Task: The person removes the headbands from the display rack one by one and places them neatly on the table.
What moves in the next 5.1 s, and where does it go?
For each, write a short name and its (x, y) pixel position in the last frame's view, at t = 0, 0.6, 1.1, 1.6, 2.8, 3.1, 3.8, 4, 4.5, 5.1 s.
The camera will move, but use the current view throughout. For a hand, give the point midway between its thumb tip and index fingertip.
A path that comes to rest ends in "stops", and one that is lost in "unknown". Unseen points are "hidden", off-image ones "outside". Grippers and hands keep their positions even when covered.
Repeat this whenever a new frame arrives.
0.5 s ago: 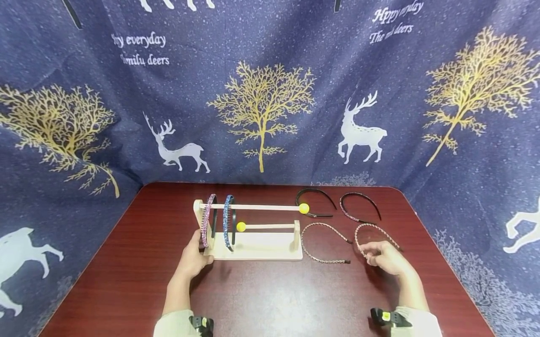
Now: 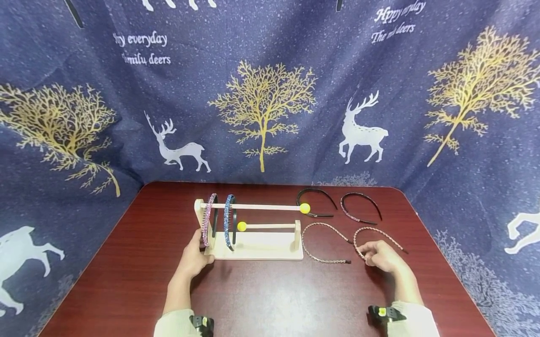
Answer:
blue sparkly toothed headband: (229, 222) (229, 222) (229, 222) (229, 222) (229, 222) (229, 222) (226, 218) (227, 218) (232, 204) (237, 197)
right hand: (365, 260) (361, 252) (357, 245) (344, 232) (277, 235) (254, 238) (226, 233) (226, 233) (234, 221) (239, 214)

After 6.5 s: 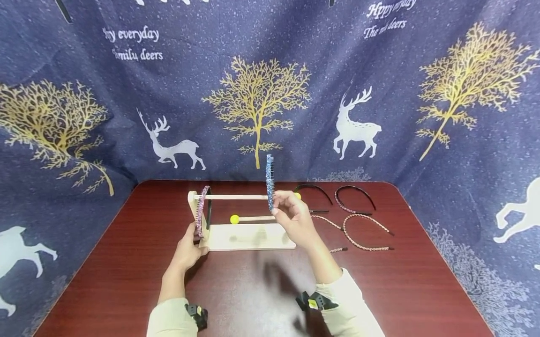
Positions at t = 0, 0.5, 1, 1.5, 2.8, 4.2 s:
blue sparkly toothed headband: (270, 183) (278, 174) (292, 168) (303, 177) (300, 248) (293, 273)
right hand: (272, 206) (280, 197) (293, 191) (304, 201) (307, 270) (295, 297)

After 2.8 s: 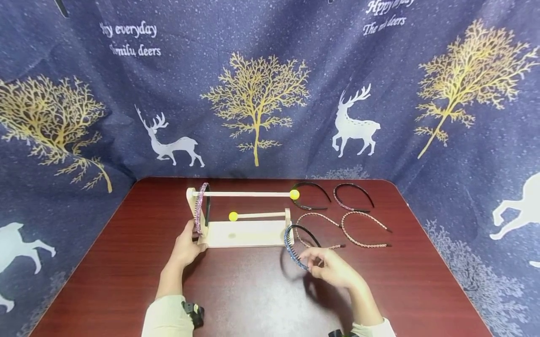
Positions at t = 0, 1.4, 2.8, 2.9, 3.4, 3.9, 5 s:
blue sparkly toothed headband: (299, 245) (291, 269) stops
pink-purple sparkly toothed headband: (201, 208) (201, 208) (201, 208) (201, 208) (201, 208) (200, 208) (223, 190)
right hand: (305, 267) (293, 294) (233, 224) (227, 222) (209, 218) (199, 218) (224, 207)

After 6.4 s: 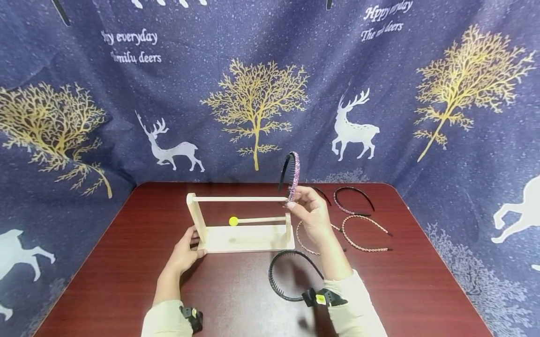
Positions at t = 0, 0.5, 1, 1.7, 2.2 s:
pink-purple sparkly toothed headband: (292, 177) (317, 181) (331, 197) (346, 226) (349, 240)
right hand: (290, 198) (313, 202) (331, 220) (349, 245) (355, 264)

